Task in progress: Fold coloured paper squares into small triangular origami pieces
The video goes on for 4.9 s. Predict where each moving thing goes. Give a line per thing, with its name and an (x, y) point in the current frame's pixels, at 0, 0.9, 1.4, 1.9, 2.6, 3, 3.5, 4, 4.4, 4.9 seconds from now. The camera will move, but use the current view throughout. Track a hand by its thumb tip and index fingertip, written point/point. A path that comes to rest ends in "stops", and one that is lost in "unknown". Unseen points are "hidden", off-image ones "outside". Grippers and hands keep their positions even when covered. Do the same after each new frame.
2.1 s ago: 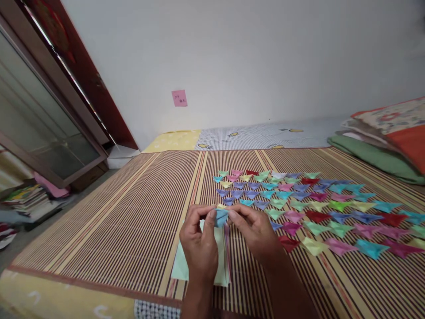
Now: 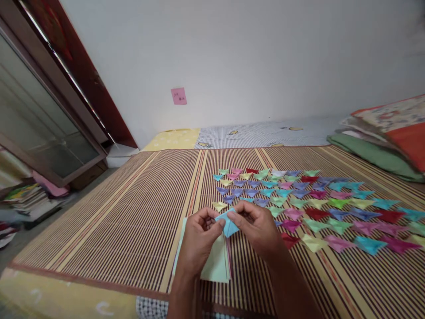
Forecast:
light blue origami paper: (228, 223) (223, 206) (220, 213) (220, 211) (222, 209) (220, 211) (220, 215) (225, 214) stops
left hand: (232, 220)/(222, 222) (226, 213)/(218, 210) (220, 212)/(218, 212) (218, 213)/(222, 219) (218, 211)/(220, 213) (217, 211)/(215, 212) (223, 212)/(218, 211) (228, 212)/(226, 220) (223, 209)/(229, 225) (223, 208)/(227, 220)
right hand: (228, 213)/(232, 221) (229, 212)/(230, 220) (230, 212)/(223, 211) (228, 214)/(227, 214) (228, 210)/(231, 218) (225, 210)/(230, 218) (224, 210)/(223, 216) (229, 206)/(231, 213) (231, 205)/(232, 211) (233, 205)/(232, 212)

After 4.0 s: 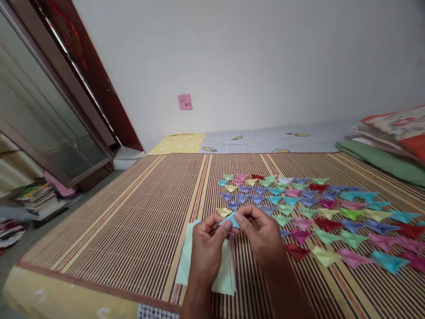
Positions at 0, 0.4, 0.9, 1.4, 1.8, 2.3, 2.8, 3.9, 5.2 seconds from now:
light blue origami paper: (230, 221) (232, 218) (231, 218) (222, 218) (222, 216) (223, 215) (230, 226) (223, 217) (234, 215)
left hand: (234, 219)/(231, 227) (229, 216)/(235, 233) (229, 215)/(233, 227) (226, 217)/(225, 230) (224, 216)/(223, 229) (217, 213)/(220, 227) (227, 217)/(227, 228) (221, 215)/(217, 222) (235, 218)/(229, 203)
right hand: (235, 213)/(237, 220) (237, 212)/(238, 218) (240, 212)/(238, 219) (229, 217)/(232, 229) (230, 219)/(231, 232) (230, 219)/(230, 227) (228, 228)/(234, 238) (224, 227)/(230, 238) (239, 215)/(233, 218)

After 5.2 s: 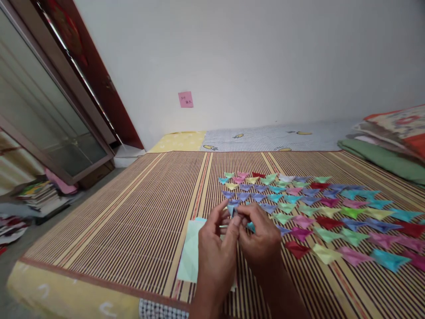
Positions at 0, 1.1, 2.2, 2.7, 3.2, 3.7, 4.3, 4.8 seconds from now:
light blue origami paper: (235, 213) (226, 212) (225, 215) (224, 215) (224, 214) (225, 214) (226, 215) (228, 218)
left hand: (237, 215)/(230, 201) (225, 214)/(224, 206) (224, 214)/(226, 213) (223, 212)/(215, 208) (223, 212)/(216, 204) (224, 214)/(222, 212) (224, 212)/(224, 218) (226, 214)/(226, 222)
right hand: (240, 213)/(235, 215) (236, 214)/(232, 212) (231, 214)/(230, 220) (230, 215)/(231, 222) (229, 214)/(231, 211) (229, 215)/(227, 223) (230, 214)/(229, 223) (228, 213)/(230, 224)

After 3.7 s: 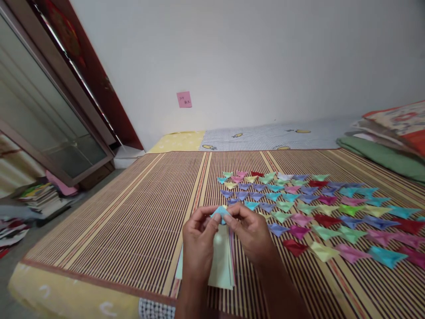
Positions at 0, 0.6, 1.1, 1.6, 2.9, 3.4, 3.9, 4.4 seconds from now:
left hand: (221, 213)/(220, 212) (221, 212)/(222, 218) (223, 214)/(223, 222) (225, 221)/(220, 225) (221, 214)/(219, 212) (222, 216)/(217, 211) (221, 216)/(219, 214) (219, 213)/(215, 212)
right hand: (226, 214)/(224, 222) (227, 213)/(226, 223) (225, 212)/(227, 223) (222, 223)/(224, 220) (224, 217)/(220, 213) (226, 213)/(222, 220) (224, 214)/(224, 221) (228, 210)/(227, 211)

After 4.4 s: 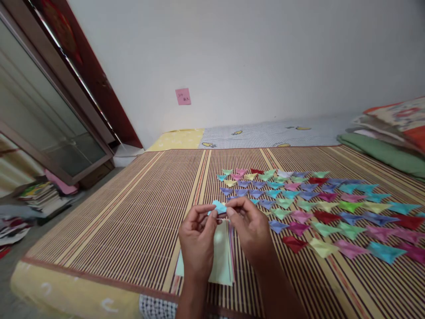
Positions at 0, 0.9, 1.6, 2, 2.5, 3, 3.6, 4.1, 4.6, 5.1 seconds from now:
light blue origami paper: (220, 207) (221, 208) (220, 209) (221, 211) (221, 212) (222, 211) (224, 214) (225, 216) (224, 217) (224, 221)
left hand: (218, 211)/(214, 209) (219, 212)/(219, 212) (219, 211)/(214, 202) (222, 213)/(222, 212) (222, 212)/(220, 218) (217, 208)/(224, 221) (223, 214)/(217, 231) (221, 215)/(218, 236) (218, 212)/(220, 215) (225, 217)/(222, 220)
right hand: (227, 208)/(226, 208) (227, 211)/(227, 216) (224, 210)/(225, 209) (225, 212)/(227, 214) (223, 212)/(226, 223) (226, 210)/(231, 222) (227, 216)/(234, 231) (224, 219)/(231, 237) (223, 221)/(224, 235) (228, 215)/(226, 223)

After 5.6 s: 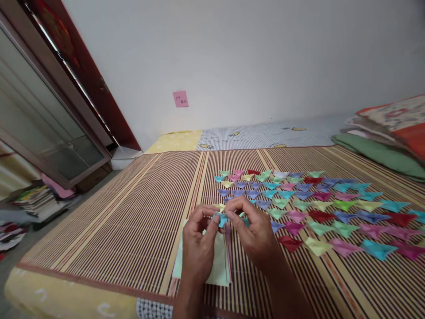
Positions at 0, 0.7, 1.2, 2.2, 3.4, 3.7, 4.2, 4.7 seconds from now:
left hand: (220, 215)/(220, 220) (218, 213)/(222, 218) (225, 218)/(229, 220) (225, 222)/(227, 218) (216, 217)/(218, 224) (216, 220)/(216, 225) (216, 218)/(216, 223) (210, 210)/(215, 212)
right hand: (231, 210)/(229, 219) (230, 215)/(229, 215) (235, 217)/(236, 217) (233, 220)/(230, 223) (232, 215)/(229, 224) (231, 214)/(227, 222) (228, 217)/(225, 227) (230, 221)/(226, 229)

